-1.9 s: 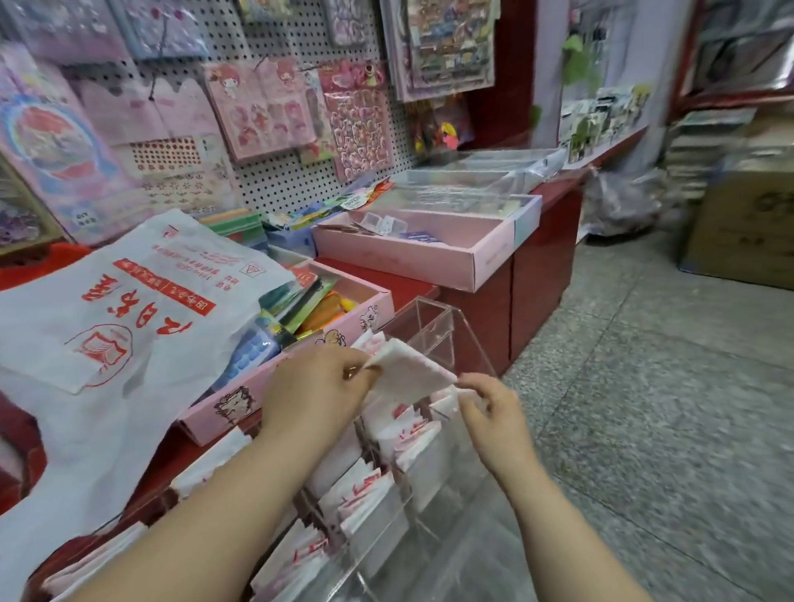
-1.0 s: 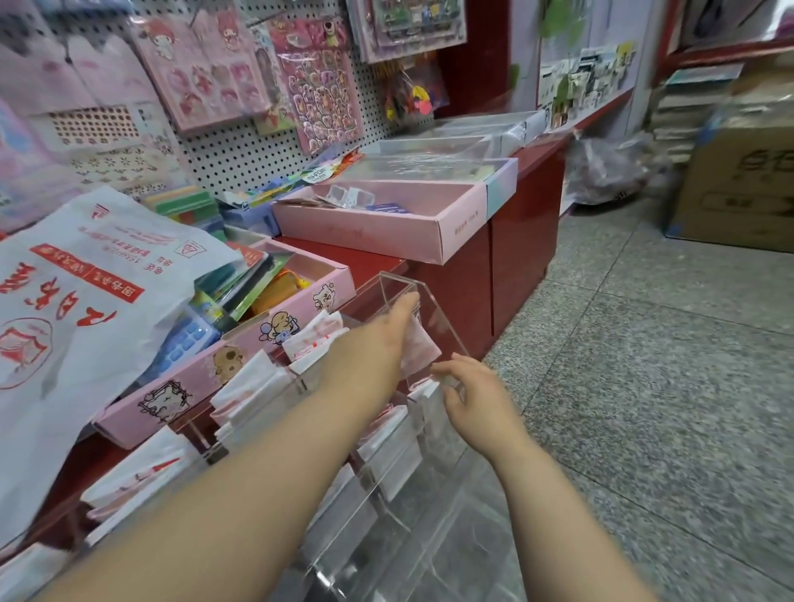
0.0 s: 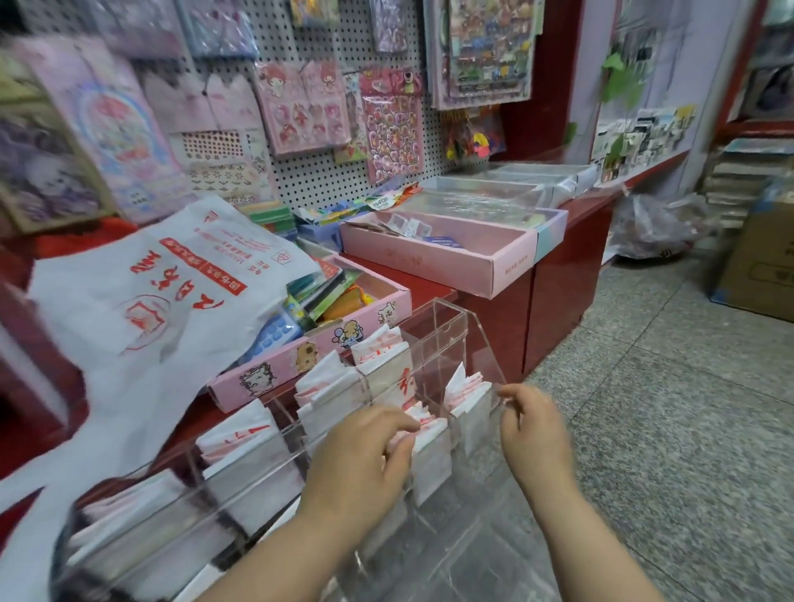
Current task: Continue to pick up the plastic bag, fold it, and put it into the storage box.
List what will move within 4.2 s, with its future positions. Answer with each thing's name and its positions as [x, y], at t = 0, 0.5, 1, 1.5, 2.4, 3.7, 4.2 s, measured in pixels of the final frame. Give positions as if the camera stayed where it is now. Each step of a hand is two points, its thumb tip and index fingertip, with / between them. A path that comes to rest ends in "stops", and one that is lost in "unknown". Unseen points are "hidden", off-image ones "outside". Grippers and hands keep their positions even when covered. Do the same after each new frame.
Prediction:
white plastic bag with red print: [174, 295] [174, 295] [173, 298] [159, 299] [165, 455] [82, 517] [12, 567]
left hand: [415, 424]/[428, 422] outside outside outside outside outside outside
right hand: [508, 402]/[492, 386] [256, 417]/[260, 379] [179, 340]/[209, 274] [181, 287]/[189, 290] outside [114, 421]/[78, 445] [48, 493]/[23, 500]

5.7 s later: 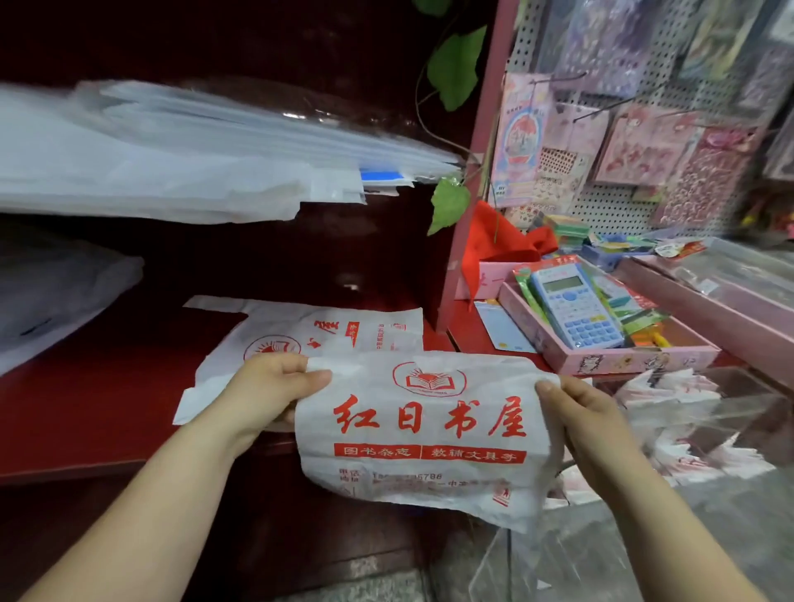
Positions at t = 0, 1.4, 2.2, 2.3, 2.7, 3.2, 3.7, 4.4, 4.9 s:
white plastic bag with red print: [428, 428] [428, 412] [329, 399] [329, 400] [319, 408] [338, 403] [325, 402] [324, 402] [334, 387]
left hand: [333, 375]/[333, 382] [286, 280]/[286, 319] [244, 311]/[231, 311] [270, 327]/[259, 303] [292, 360]/[288, 332] [292, 360]/[289, 331] [247, 520]/[271, 384] [228, 438]/[235, 427] [225, 381]/[206, 418]
right hand: [531, 381]/[521, 390] [600, 318]/[587, 362] [414, 316]/[411, 336] [410, 317]/[412, 330] [305, 341]/[316, 320] [381, 346]/[387, 326] [423, 513]/[401, 393] [441, 423]/[420, 424] [441, 370]/[434, 388]

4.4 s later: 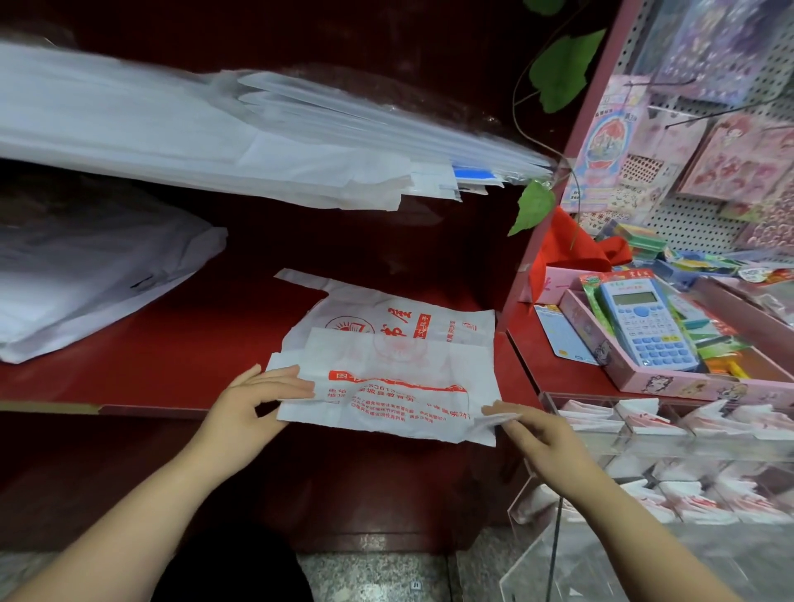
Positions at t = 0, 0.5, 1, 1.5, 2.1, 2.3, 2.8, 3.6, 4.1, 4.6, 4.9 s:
white plastic bag with red print: [395, 385] [404, 372] [396, 373] [396, 373] [390, 369] [384, 373] [391, 374] [356, 374] [389, 413] [392, 370] [384, 367]
left hand: [308, 405]/[323, 396] [308, 353]/[292, 384] [313, 328]/[309, 339] [323, 340]/[304, 312] [365, 351]/[362, 318] [364, 353]/[362, 321] [347, 348]/[348, 323] [329, 385]/[318, 368] [335, 430]/[357, 396] [361, 387]/[365, 379] [356, 382]/[333, 335]
right hand: [500, 421]/[481, 419] [506, 370]/[498, 387] [489, 351]/[489, 366] [483, 355]/[491, 366] [417, 361]/[424, 355] [372, 374]/[380, 343] [453, 403]/[451, 400] [400, 448]/[397, 381] [419, 445]/[402, 425] [416, 381]/[423, 399] [406, 359]/[425, 373]

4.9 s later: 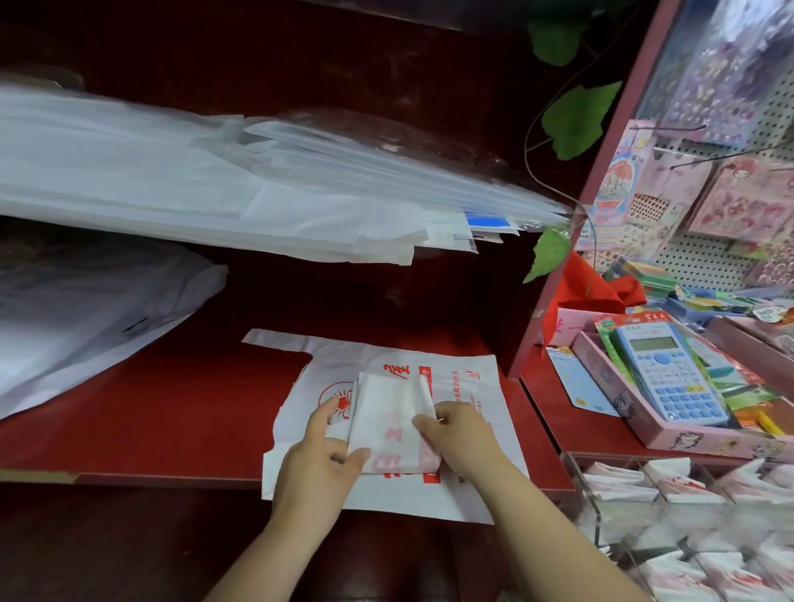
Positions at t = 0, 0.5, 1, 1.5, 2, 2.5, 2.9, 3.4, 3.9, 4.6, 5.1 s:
white plastic bag with red print: [392, 425] [392, 423] [394, 421] [396, 416] [413, 457] [413, 436] [414, 445] [412, 446] [436, 423] [697, 458] outside
left hand: [362, 442]/[338, 388] [374, 442]/[358, 400] [388, 443]/[389, 468] [386, 459]/[392, 461] [386, 491]/[398, 475] [389, 417]/[375, 414] [387, 446]/[391, 440] [428, 498]/[403, 400] [413, 417]/[406, 423] [680, 458]/[711, 448] outside
right hand: [415, 414]/[438, 432] [421, 406]/[432, 422] [422, 404]/[438, 374] [423, 459]/[417, 466] [447, 495]/[432, 472] [446, 432]/[449, 439] [451, 440]/[441, 418] [408, 461]/[426, 406] [449, 443]/[451, 410] [751, 509]/[753, 511] outside/[773, 572]

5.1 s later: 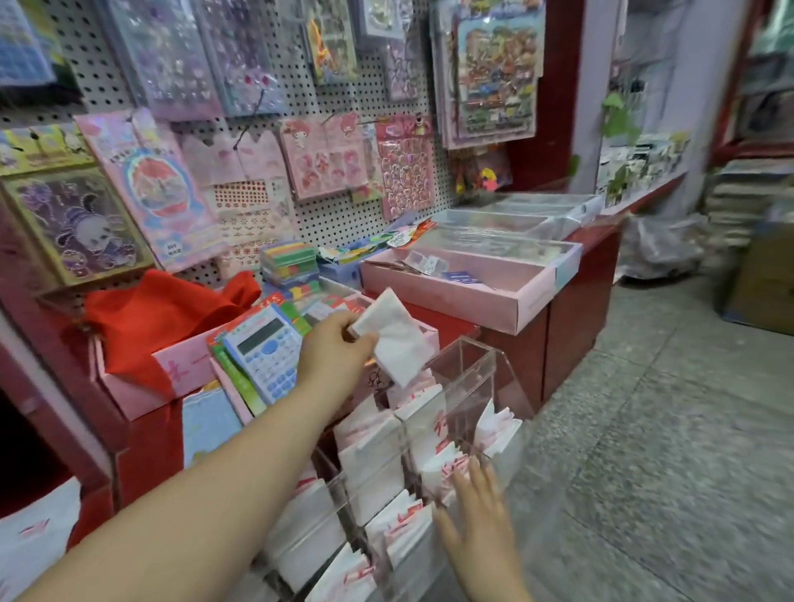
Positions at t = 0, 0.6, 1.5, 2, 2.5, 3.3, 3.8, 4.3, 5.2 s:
white plastic bag with red print: [395, 336] [456, 355] [456, 382] [456, 382] hidden hidden hidden hidden hidden
white plastic bag with red print: [31, 540] [31, 540] [31, 540] [31, 540] outside outside outside outside outside
left hand: [374, 335]/[375, 331] [439, 343]/[436, 339] [357, 453]/[368, 450] outside outside outside outside outside unknown
right hand: [436, 479]/[439, 476] [429, 514]/[436, 477] [407, 492]/[405, 471] outside outside outside outside outside unknown

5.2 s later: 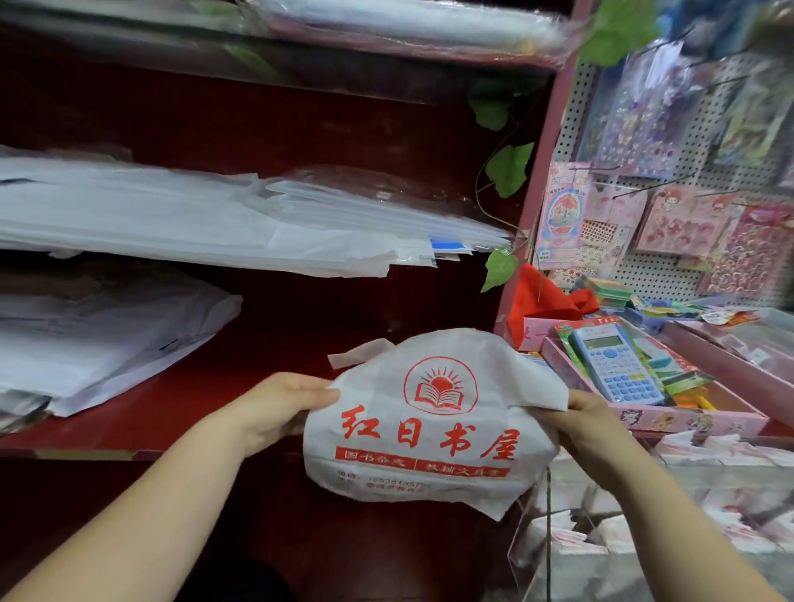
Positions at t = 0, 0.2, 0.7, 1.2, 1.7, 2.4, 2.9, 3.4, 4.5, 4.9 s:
white plastic bag with red print: [432, 425] [446, 401] [433, 453] [423, 431] [414, 465] [367, 466] [370, 458] [368, 471] [372, 459] [380, 444]
left hand: [340, 394]/[353, 392] [339, 362]/[356, 357] [366, 358]/[365, 374] [360, 346]/[358, 366] [370, 339]/[341, 377] [312, 337]/[317, 354] [302, 355]/[308, 373] [304, 364]/[313, 377] [306, 359]/[296, 349] [307, 502]/[314, 432]
right hand: [512, 414]/[505, 407] [572, 436]/[549, 405] [564, 423]/[533, 413] [517, 431]/[510, 420] [440, 435]/[456, 453] [446, 471]/[433, 440] [464, 405]/[452, 409] [447, 406]/[446, 399] [429, 437]/[433, 432] [449, 510]/[443, 437]

